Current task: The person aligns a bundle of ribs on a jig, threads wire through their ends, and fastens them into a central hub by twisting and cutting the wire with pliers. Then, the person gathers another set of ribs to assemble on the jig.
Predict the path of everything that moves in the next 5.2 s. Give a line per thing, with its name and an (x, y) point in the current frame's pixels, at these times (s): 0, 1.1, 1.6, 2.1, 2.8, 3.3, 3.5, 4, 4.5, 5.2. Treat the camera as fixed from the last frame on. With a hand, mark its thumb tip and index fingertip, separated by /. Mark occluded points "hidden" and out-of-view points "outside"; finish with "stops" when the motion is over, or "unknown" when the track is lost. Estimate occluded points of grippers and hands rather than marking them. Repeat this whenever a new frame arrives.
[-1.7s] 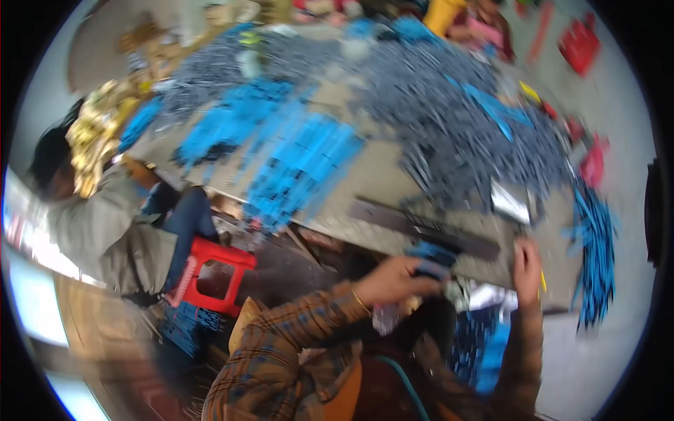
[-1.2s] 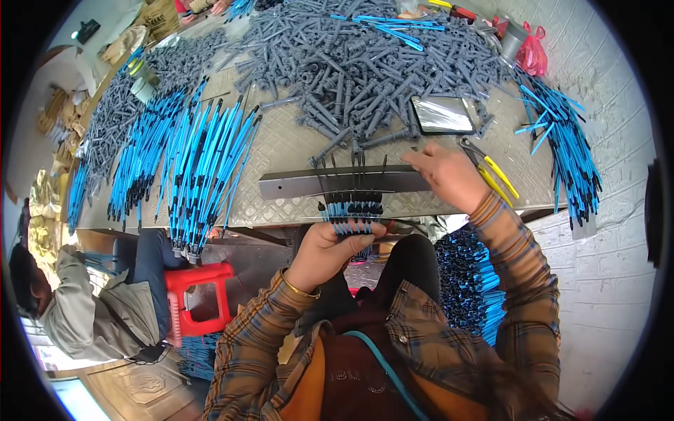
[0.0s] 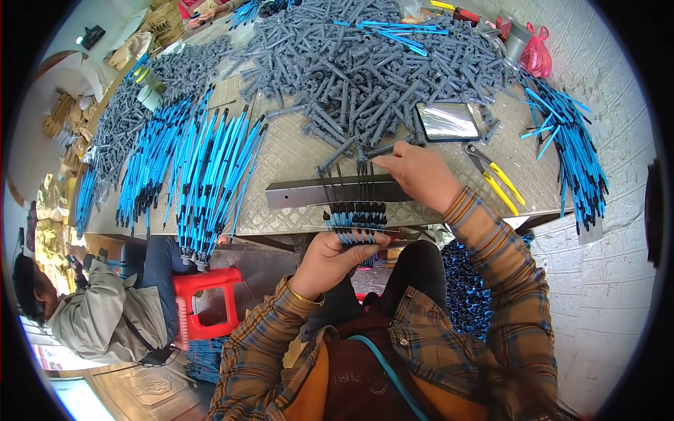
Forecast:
bundle of blue ribs with black tips: (356, 219) (334, 224) (330, 221) (360, 224) (367, 218) (364, 322) (350, 331) (385, 342) (363, 290) (354, 278)
left hand: (373, 249)/(384, 240) (344, 252)/(357, 241) (340, 252)/(354, 242) (358, 261)/(369, 250) (374, 259)/(383, 249) (362, 357)/(366, 348) (356, 373)/(359, 359) (390, 370)/(398, 359) (373, 297)/(375, 280) (321, 263)/(323, 251)
right hand: (395, 171)/(380, 162) (353, 167)/(347, 162) (342, 168)/(334, 160) (359, 168)/(361, 163) (395, 191)/(368, 185) (388, 294)/(376, 290) (378, 317)/(359, 305) (375, 351)/(359, 331) (352, 301)/(354, 291) (343, 285)/(342, 282)

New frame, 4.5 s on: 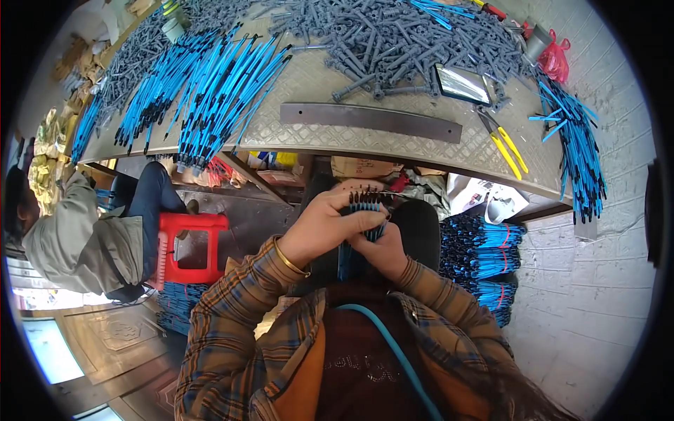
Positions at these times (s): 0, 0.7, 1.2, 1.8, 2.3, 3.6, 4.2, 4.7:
bundle of blue ribs with black tips: (363, 219) (353, 213) (360, 216) (375, 210) (366, 212) (348, 215) (348, 211) (354, 209)
grey plastic hub: hidden hidden hidden hidden (342, 131) (326, 161) (330, 161) (333, 162)
left hand: (376, 219)/(380, 203) (325, 180)/(329, 169) (319, 114)/(325, 107) (361, 41)/(364, 30) (335, 125)/(346, 119) (329, 180)/(332, 153) (328, 175)/(334, 151) (333, 182)/(337, 153)
right hand: (348, 235)/(351, 226) (340, 218)/(340, 217) (349, 220)/(346, 217) (366, 210)/(361, 209) (353, 218)/(351, 213) (337, 219)/(334, 217) (341, 212)/(336, 218) (346, 206)/(336, 218)

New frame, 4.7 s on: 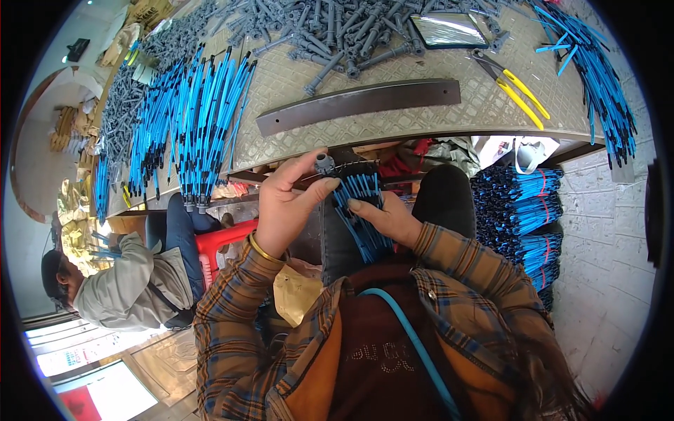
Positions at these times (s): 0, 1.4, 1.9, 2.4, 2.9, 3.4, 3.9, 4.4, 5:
bundle of blue ribs with black tips: (361, 204) (358, 212) (360, 210) (377, 209) (394, 210) (393, 207) (406, 208) (414, 221) (398, 210)
grey plastic hub: (324, 163) (327, 169) (327, 166) (348, 165) (362, 168) (366, 162) (377, 161) (382, 173) (361, 160)
left hand: (330, 185)/(326, 153) (328, 186)/(333, 154) (342, 182)/(341, 161) (352, 183)/(361, 163) (368, 184)/(380, 164) (376, 173)/(382, 148) (388, 169)/(394, 152) (401, 183)/(400, 169) (375, 162)/(383, 157)
right hand: (352, 203)/(349, 214) (353, 203)/(345, 216) (360, 201)/(363, 194) (378, 195)/(376, 190) (391, 196)/(388, 192) (391, 194)/(393, 190) (397, 203)/(398, 200) (400, 219)/(426, 204) (394, 206)/(397, 178)

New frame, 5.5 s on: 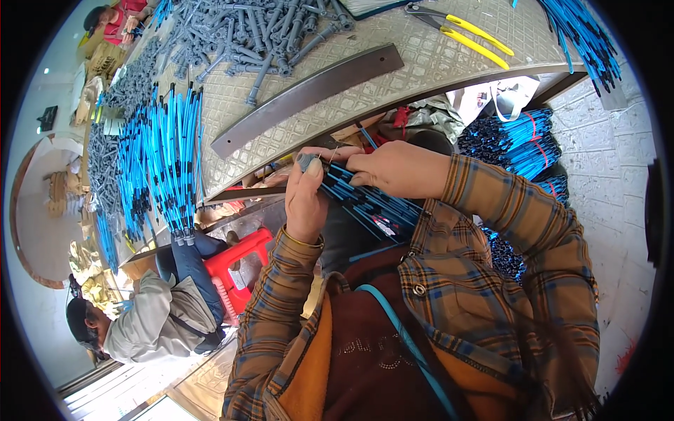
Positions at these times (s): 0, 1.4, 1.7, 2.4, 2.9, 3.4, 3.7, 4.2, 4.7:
bundle of blue ribs with black tips: (363, 200) (342, 225) (338, 203) (350, 220) (361, 215) (367, 221) (369, 226) stops
grey plastic hub: (309, 163) (267, 224) (267, 225) (338, 195) (345, 190) (354, 189) (355, 198) stops
yellow-handled pliers: (459, 33) (459, 33) (459, 33) (459, 33) (443, 27) (408, 140) (403, 149) (397, 159) (401, 174)
left hand: (314, 163)/(334, 151) (284, 212)/(289, 214) (300, 204)/(296, 204) (364, 193)/(356, 188) (371, 188)/(365, 188) (377, 193)/(367, 187) (379, 203)/(370, 195) stops
right hand: (357, 184)/(358, 176) (367, 207)/(361, 198) (366, 186)/(357, 162) (369, 190)/(365, 181) (451, 59)/(457, 42) (454, 137)/(451, 122) (444, 134)/(425, 122) (442, 148)/(420, 133) (449, 159)/(437, 149)

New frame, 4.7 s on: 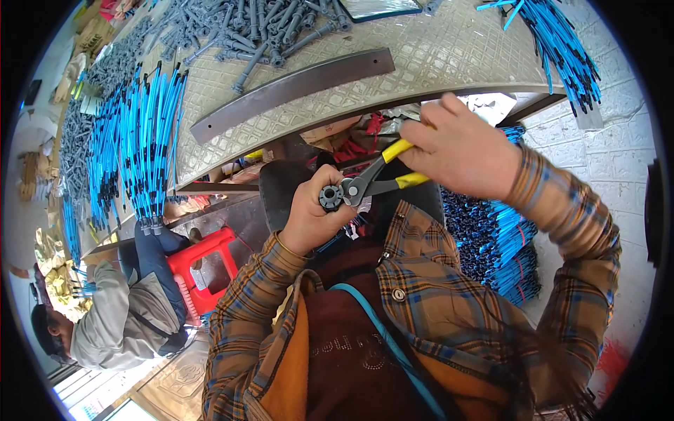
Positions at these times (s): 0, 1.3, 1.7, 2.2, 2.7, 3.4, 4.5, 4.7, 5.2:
bundle of blue ribs with black tips: (345, 226) (333, 233) (330, 234) (326, 227) (334, 223) (333, 217) (340, 229) (340, 229) (343, 212)
grey plastic hub: (331, 197) (335, 212) (329, 202) (328, 194) (335, 192) (328, 182) (343, 201) (340, 199) (323, 182)
yellow-handled pliers: (383, 171) (402, 236) (396, 227) (394, 211) (394, 227) (390, 189) (406, 213) (405, 212) (388, 179)
left hand: (353, 203)/(344, 191) (362, 242)/(355, 203) (361, 231)/(360, 192) (357, 228)/(357, 185) (359, 231)/(360, 190) (360, 218)/(357, 177) (373, 229)/(379, 202) (372, 222)/(378, 199) (357, 190)/(358, 166)
right hand: (429, 160)/(417, 150) (421, 247)/(396, 256) (433, 240)/(398, 235) (432, 241)/(399, 225) (414, 243)/(388, 246) (416, 237)/(396, 207) (427, 221)/(416, 231) (422, 225)/(414, 232) (418, 204)/(421, 186)

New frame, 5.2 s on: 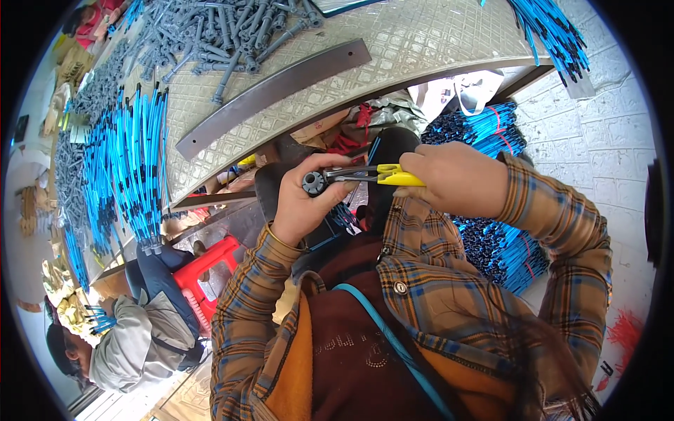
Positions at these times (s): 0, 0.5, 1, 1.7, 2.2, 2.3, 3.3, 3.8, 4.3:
bundle of blue ribs with black tips: (337, 210) (321, 215) (312, 202) (319, 203) (313, 205) (312, 202) (335, 209) (328, 201) (326, 196)
grey plastic hub: (314, 183) (281, 194) (271, 194) (303, 192) (293, 190) (293, 186) (319, 194) (317, 180) (319, 176)
yellow-handled pliers: (377, 174) (344, 193) (356, 179) (373, 190) (363, 203) (362, 205) (389, 218) (390, 202) (384, 217)
left hand: (349, 187)/(347, 163) (271, 205)/(309, 141) (318, 200)/(308, 184) (332, 203)/(327, 188) (333, 215)/(323, 195) (331, 209)/(320, 189) (343, 220)/(341, 189) (348, 211)/(345, 174) (343, 210)/(346, 174)
right hand: (412, 195)/(414, 176) (347, 208)/(343, 194) (370, 201)/(358, 187) (400, 217)/(382, 204) (377, 229)/(368, 215) (370, 230)/(362, 215) (411, 244)/(385, 221) (423, 233)/(391, 213) (402, 231)/(385, 239)

